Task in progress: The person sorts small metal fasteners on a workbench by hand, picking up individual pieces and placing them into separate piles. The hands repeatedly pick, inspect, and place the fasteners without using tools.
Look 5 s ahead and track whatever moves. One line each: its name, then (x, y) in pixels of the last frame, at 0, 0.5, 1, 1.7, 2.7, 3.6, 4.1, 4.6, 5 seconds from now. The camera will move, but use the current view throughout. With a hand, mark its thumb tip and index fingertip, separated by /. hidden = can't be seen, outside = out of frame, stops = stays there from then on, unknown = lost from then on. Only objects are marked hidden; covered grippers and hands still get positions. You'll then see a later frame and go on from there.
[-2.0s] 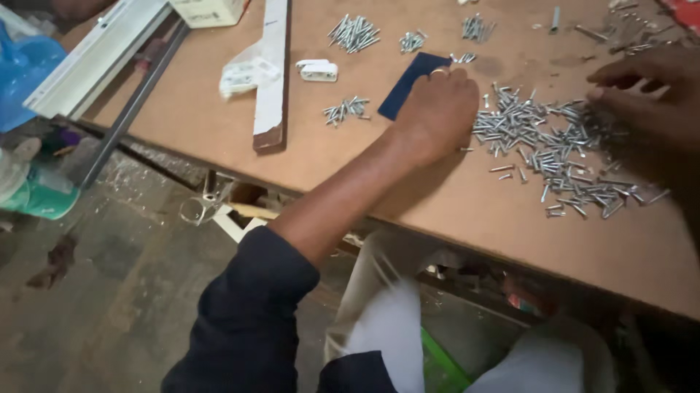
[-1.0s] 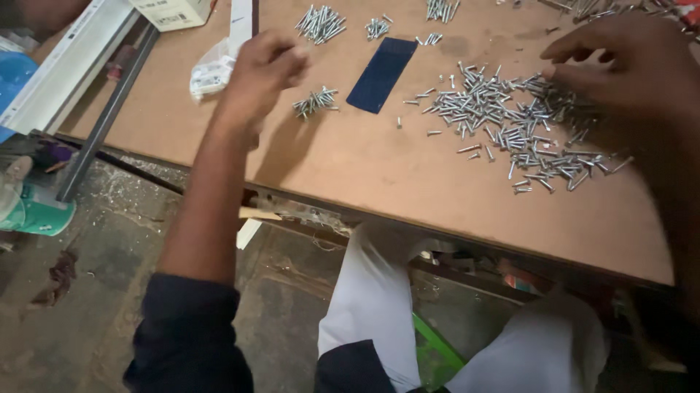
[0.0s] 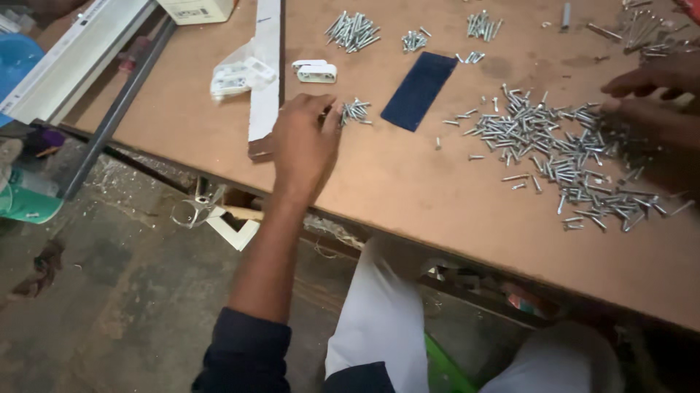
left hand: (339, 110)/(331, 99) (339, 119)/(334, 89) (630, 52)/(643, 29) (553, 101)/(563, 88) (578, 111)/(586, 94) (601, 79)/(599, 58) (597, 74)/(606, 46) (605, 75)/(620, 39) (600, 74)/(612, 48)
right hand: (602, 106)/(604, 87) (648, 120)/(649, 100) (663, 111)/(669, 95) (586, 109)/(586, 83) (605, 111)/(614, 102) (638, 96)/(646, 87) (630, 117)/(634, 107) (631, 114)/(631, 100) (622, 124)/(619, 107)

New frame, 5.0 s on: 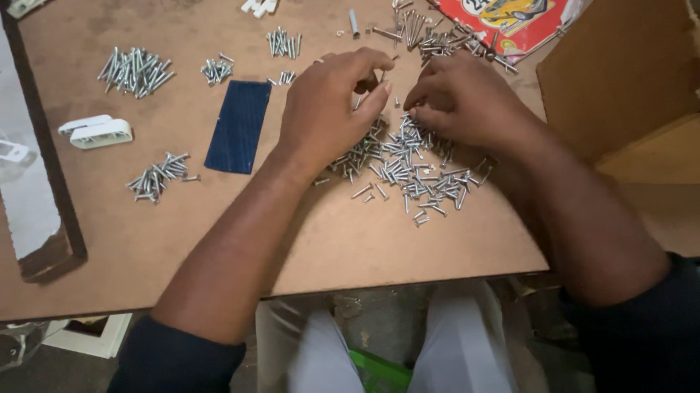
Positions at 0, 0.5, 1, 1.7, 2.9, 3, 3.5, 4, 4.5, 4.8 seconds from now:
small silver screw: (384, 76) (387, 79) (385, 83) (382, 82) (395, 76) (396, 76) (398, 71) stops
left hand: (386, 89)/(386, 67) (391, 91)/(392, 69) (388, 94)/(390, 71) (385, 91)/(385, 70) (401, 86)/(400, 67) (401, 87)/(394, 52) (401, 80)/(403, 64) (399, 73)/(407, 57) (403, 82)/(404, 67) (405, 79)/(408, 50)
right hand: (419, 118)/(412, 105) (421, 120)/(417, 110) (423, 103)/(420, 89) (419, 117)/(417, 99) (417, 67)/(412, 72) (415, 67)/(410, 73) (418, 71)/(410, 69) (424, 66)/(418, 59) (420, 77)/(414, 75) (421, 78)/(415, 72)

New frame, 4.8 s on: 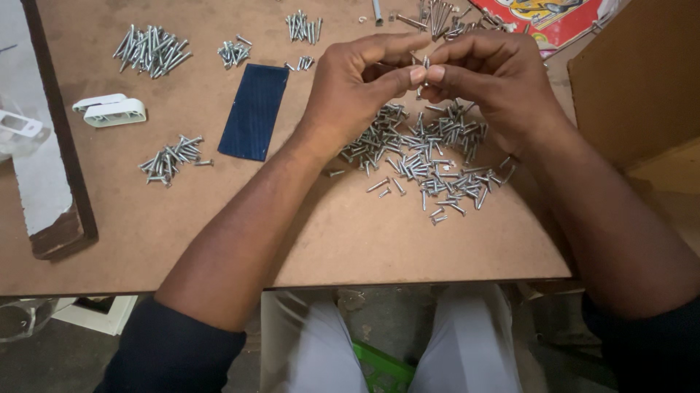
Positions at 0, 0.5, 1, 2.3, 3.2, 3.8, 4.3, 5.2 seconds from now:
left hand: (420, 70)/(425, 39) (418, 78)/(420, 63) (436, 80)/(435, 68) (239, 162)/(232, 143) (346, 113)/(349, 96) (424, 129)/(438, 115) (410, 128)/(413, 122) (408, 87)/(410, 77)
right hand: (437, 71)/(431, 64) (432, 74)/(431, 66) (448, 88)/(438, 80) (470, 119)/(461, 101) (488, 91)/(484, 73) (465, 105)/(465, 88) (443, 133)/(443, 114) (432, 145)/(422, 123)

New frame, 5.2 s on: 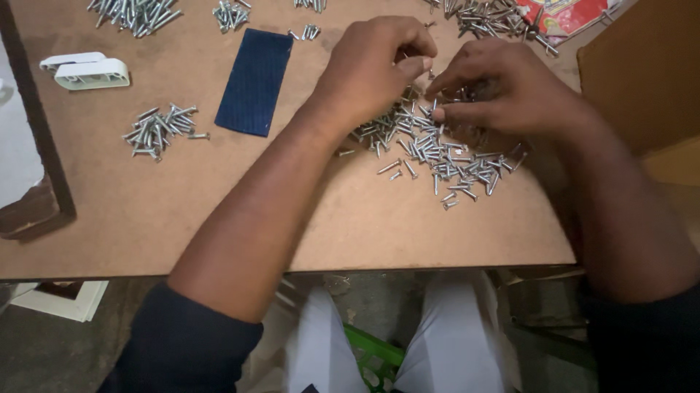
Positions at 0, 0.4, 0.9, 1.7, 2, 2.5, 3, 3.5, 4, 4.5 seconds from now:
left hand: (425, 60)/(427, 49) (423, 52)/(425, 40) (429, 83)/(435, 53) (426, 52)/(433, 30) (437, 59)/(440, 39) (444, 79)/(443, 56) (451, 66)/(453, 46) outside outside (305, 60)/(296, 48)
right hand: (444, 118)/(435, 96) (445, 117)/(445, 104) (467, 65)/(470, 58) (459, 76)/(464, 69) (453, 99)/(456, 85) (471, 56)/(475, 49) (470, 63)/(469, 47) (488, 56)/(486, 47) (489, 71)/(487, 57) (512, 83)/(508, 72)

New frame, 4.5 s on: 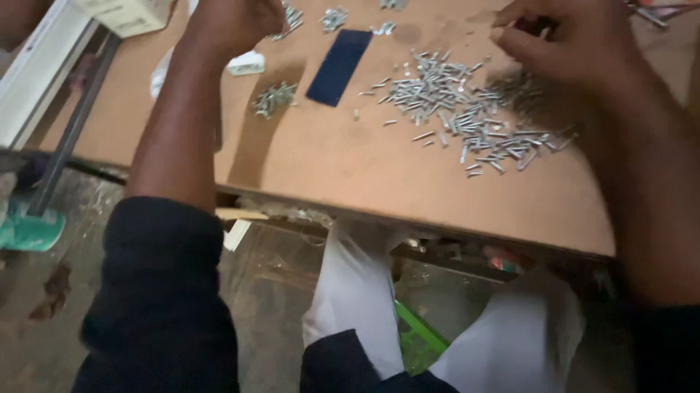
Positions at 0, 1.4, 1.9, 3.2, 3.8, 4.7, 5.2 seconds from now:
left hand: (296, 26)/(293, 18) (251, 57)/(247, 59) outside (373, 53)/(376, 42) (400, 70)/(407, 54) (401, 68)/(404, 54) (393, 72)/(398, 54)
right hand: (500, 39)/(503, 29) (489, 34)/(495, 25) outside (473, 32)/(473, 27) (456, 81)/(462, 73) (456, 88)/(458, 84) (454, 95)/(455, 83)

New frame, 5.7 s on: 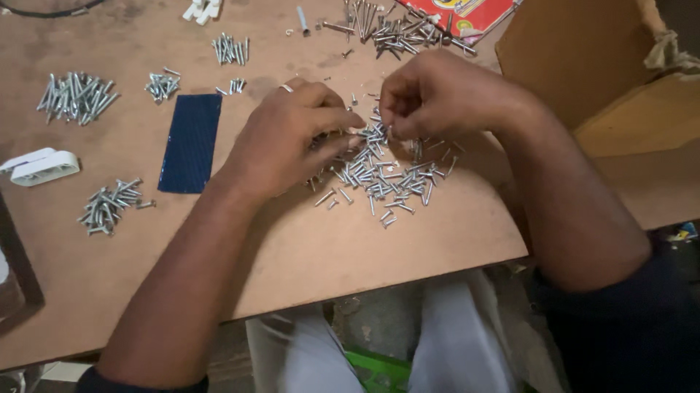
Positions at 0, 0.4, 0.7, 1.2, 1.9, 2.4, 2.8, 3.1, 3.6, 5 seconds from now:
small silver screw: (389, 132) (387, 125) (386, 124) (384, 113) (377, 102) (388, 102) (385, 95) (377, 100) (375, 101) hidden
left hand: (355, 143)/(359, 125) (365, 154)/(370, 141) (362, 153)/(369, 142) (342, 161)/(366, 144) (370, 131)/(361, 119) (377, 121)/(378, 105) (377, 116)/(376, 86) (374, 108)/(372, 91) (370, 105)/(378, 85) (176, 203)/(164, 189)
right hand: (403, 135)/(397, 128) (397, 131)/(391, 119) (393, 131)/(391, 117) (398, 115)/(391, 105) (391, 103)/(384, 93) (395, 104)/(391, 77) (390, 98)/(393, 56) (387, 96)/(390, 59) (389, 97)/(392, 53) (437, 77)/(438, 64)

